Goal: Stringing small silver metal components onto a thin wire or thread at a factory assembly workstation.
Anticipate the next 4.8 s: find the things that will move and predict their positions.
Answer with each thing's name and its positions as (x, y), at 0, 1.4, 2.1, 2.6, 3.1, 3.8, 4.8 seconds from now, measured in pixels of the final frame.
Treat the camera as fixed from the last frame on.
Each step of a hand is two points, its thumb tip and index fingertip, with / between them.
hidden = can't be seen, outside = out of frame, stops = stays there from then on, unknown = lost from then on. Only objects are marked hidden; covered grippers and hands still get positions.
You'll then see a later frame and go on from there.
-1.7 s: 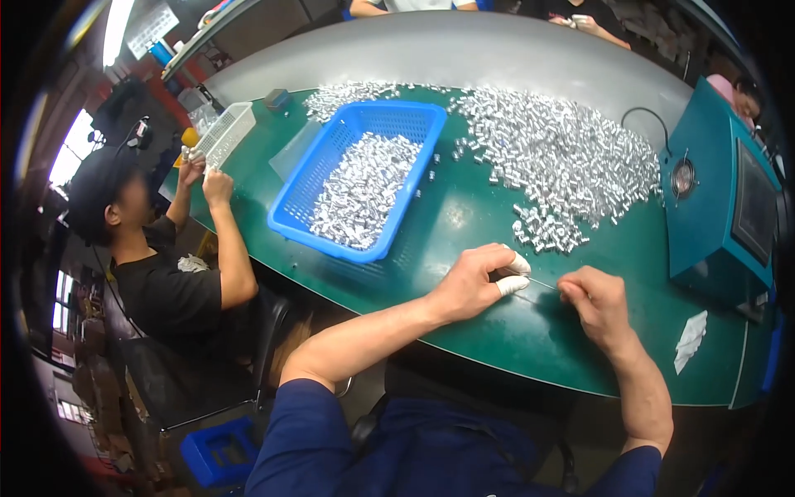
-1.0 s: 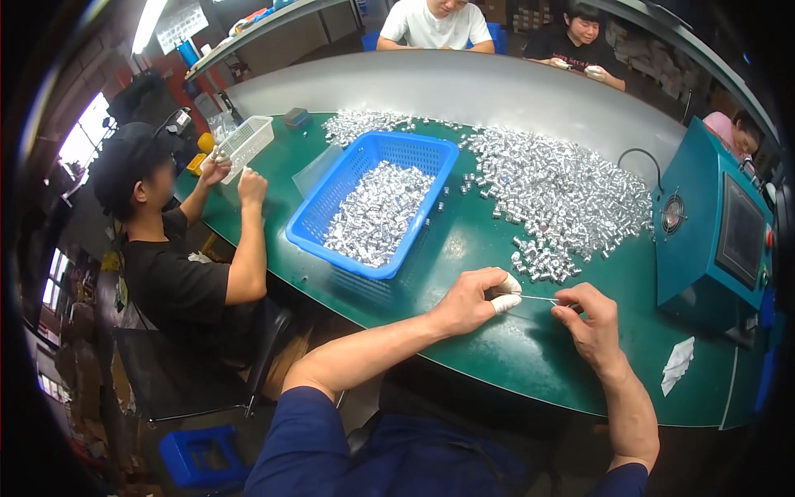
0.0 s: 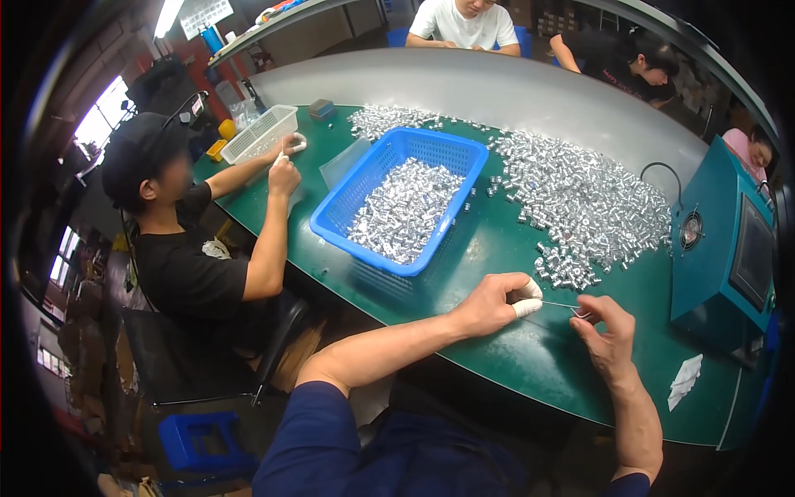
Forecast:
thin metal wire tool: (565, 306) (566, 316) (557, 300) (596, 277) (586, 281) (589, 272) (586, 294)
left hand: (537, 307)/(534, 302) (539, 312)/(537, 303) (532, 299)/(536, 287) (499, 269)/(502, 260) (474, 246)/(479, 235) (547, 262)/(550, 253) (530, 282)/(536, 271)
right hand: (578, 316)/(581, 303) (583, 317)/(584, 314) (570, 311)/(569, 310) (601, 289)/(598, 292) (593, 291)/(587, 296) (599, 286)/(593, 288) (600, 309)/(600, 299)

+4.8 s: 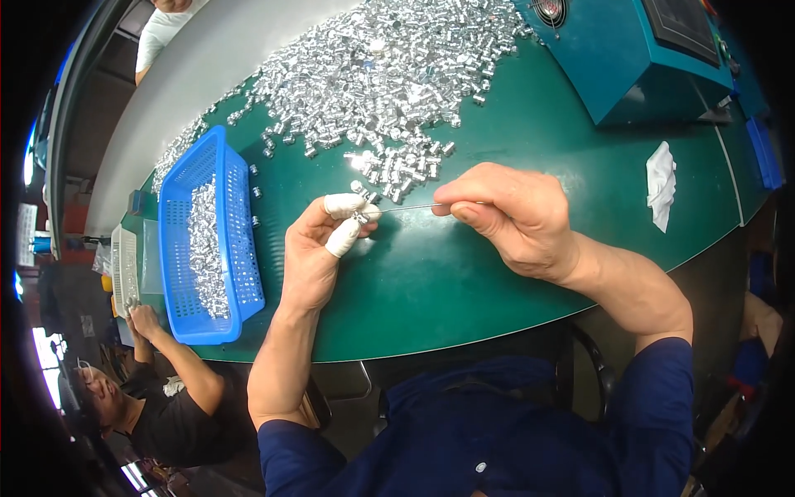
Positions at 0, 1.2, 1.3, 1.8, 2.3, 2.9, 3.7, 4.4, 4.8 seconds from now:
small silver metal component: (363, 217) (376, 223) (376, 223) (386, 218) (385, 218) (386, 226) (382, 216) (387, 223) (385, 215)
left hand: (359, 224)/(360, 202) (373, 233)/(373, 214) (371, 232)/(373, 213) (381, 229)/(381, 208) (383, 229)/(382, 213) (384, 233)/(385, 220) (378, 223)/(381, 213) (387, 228)/(386, 221) (383, 222)/(382, 216)
right hand: (455, 211)/(445, 197) (450, 205)/(448, 202) (450, 196)/(448, 198) (442, 205)/(439, 205) (446, 181)/(434, 198) (435, 194)/(427, 213) (447, 195)/(446, 184) (430, 207)/(438, 225) (439, 207)/(437, 196)

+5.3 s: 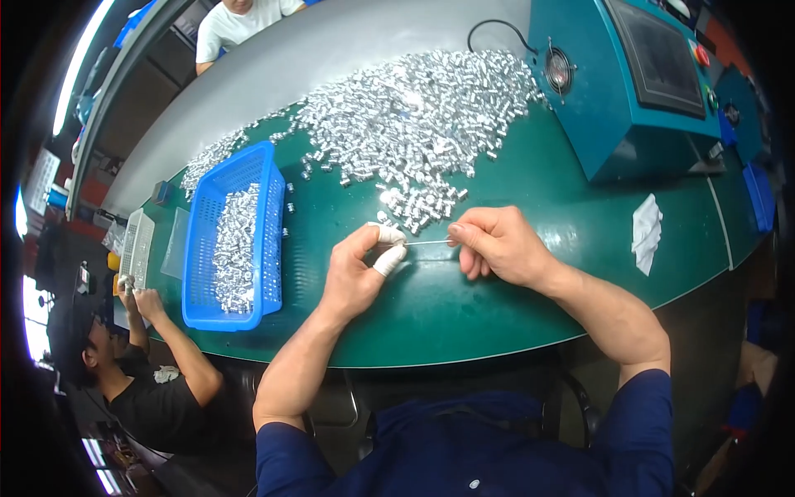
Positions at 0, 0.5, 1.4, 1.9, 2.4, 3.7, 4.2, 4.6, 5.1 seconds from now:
right hand: (454, 237)/(451, 239) (458, 245)/(458, 239) (460, 243)/(454, 232) (463, 242)/(458, 242) (462, 238)/(457, 235) (462, 254)/(460, 248) (456, 234)/(452, 223) (461, 239)/(451, 230) (456, 235)/(456, 230)

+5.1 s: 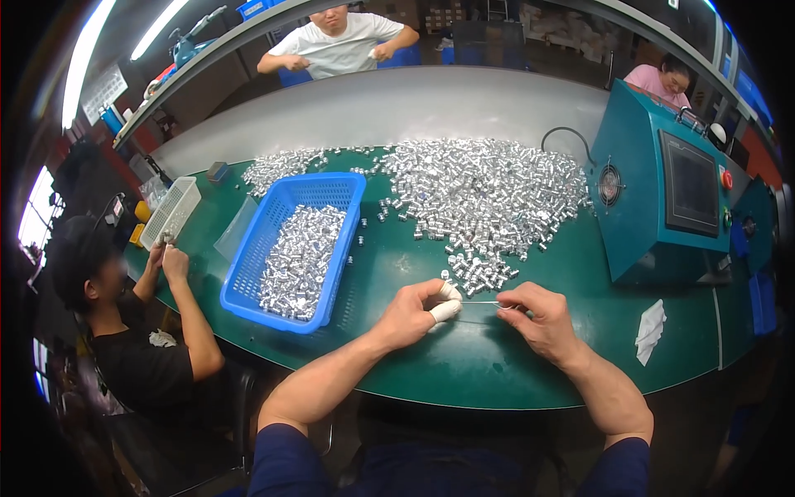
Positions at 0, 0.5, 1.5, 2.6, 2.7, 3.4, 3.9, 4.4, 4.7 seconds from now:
thin metal wire tool: (486, 302) (487, 304) (487, 300) (502, 294) (500, 296) (488, 304) (491, 302) (479, 306) (480, 308)
small silver metal component: (457, 301) (458, 302) (456, 305) (444, 286) (446, 287) (452, 293) (454, 293) (459, 302) (459, 304)
left hand: (457, 308)/(458, 304) (457, 308)/(456, 306) (457, 314)/(461, 294) (449, 298)/(446, 279) (450, 299)/(447, 280) (451, 306)/(448, 286) (450, 299)/(452, 283) (457, 310)/(457, 298) (459, 311)/(458, 301)
right hand: (505, 304)/(505, 301) (507, 308)/(504, 294) (503, 294)/(492, 311) (520, 302)/(521, 294) (517, 305)/(519, 297) (508, 316)/(512, 310) (510, 313)/(507, 303) (506, 309)/(495, 298) (500, 303)/(483, 307)

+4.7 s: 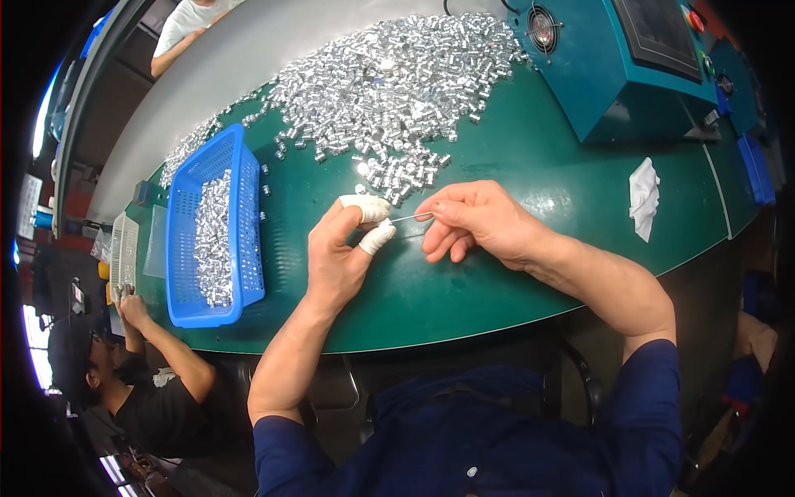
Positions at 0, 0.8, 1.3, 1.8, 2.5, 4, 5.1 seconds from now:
thin metal wire tool: (412, 217) (417, 215) (410, 207) (407, 206) (416, 216) (425, 211) (434, 202)
small silver metal component: (386, 221) (383, 218) (363, 212) (374, 215) (390, 218) (392, 214) (393, 211)
left hand: (389, 229)/(384, 217) (383, 225)/(379, 213) (360, 217)/(361, 207) (371, 215)/(373, 206) (392, 228)/(386, 218) (399, 222)/(391, 214) (397, 219)/(391, 214)
right hand: (434, 204)/(418, 215) (436, 204)/(433, 206) (420, 201)/(420, 212) (423, 200)/(427, 215) (441, 214)/(441, 213) (444, 203)/(452, 204) (448, 211)/(443, 200)

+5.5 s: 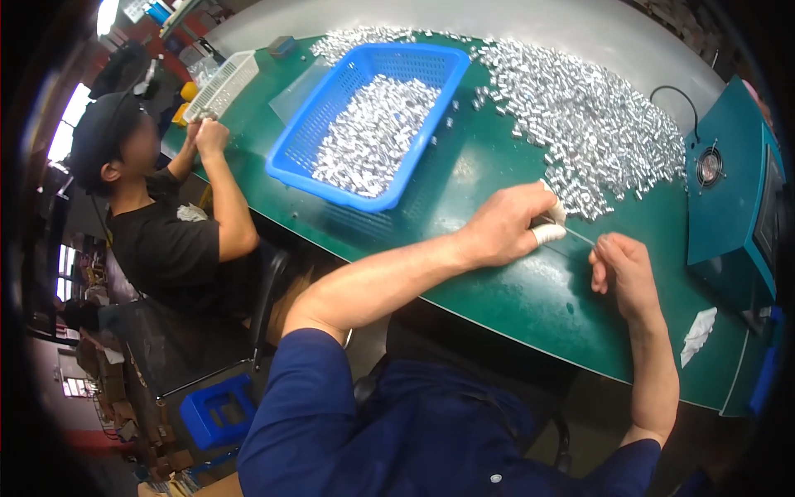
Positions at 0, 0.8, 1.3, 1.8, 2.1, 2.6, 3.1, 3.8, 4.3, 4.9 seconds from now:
thin metal wire tool: (581, 239) (572, 235) (575, 228) (573, 228) (585, 221) (605, 210) (582, 241) (580, 246) (570, 252) (559, 249)
small silver metal component: (558, 224) (551, 222) (548, 215) (547, 210) hidden hidden hidden hidden hidden hidden
small silver metal component: hidden hidden hidden hidden hidden hidden (505, 215) (509, 225) (514, 233) (524, 236)
left hand: (556, 231)/(554, 220) (550, 230)/(549, 216) (545, 222)/(546, 210) (539, 207)/(548, 200) (482, 166)/(485, 155) (486, 205)/(494, 191) (503, 223)/(509, 209) (506, 233)/(510, 218) (510, 240)/(516, 225) (521, 244)/(521, 235)
right hand: (601, 240)/(591, 257) (593, 239)/(583, 240) (591, 235)/(581, 247) (594, 221)/(580, 250) (637, 207)/(624, 227) (611, 216)/(602, 233) (597, 250)/(598, 239) (591, 257)/(593, 249) (580, 262)/(584, 253) (575, 253)/(571, 247)

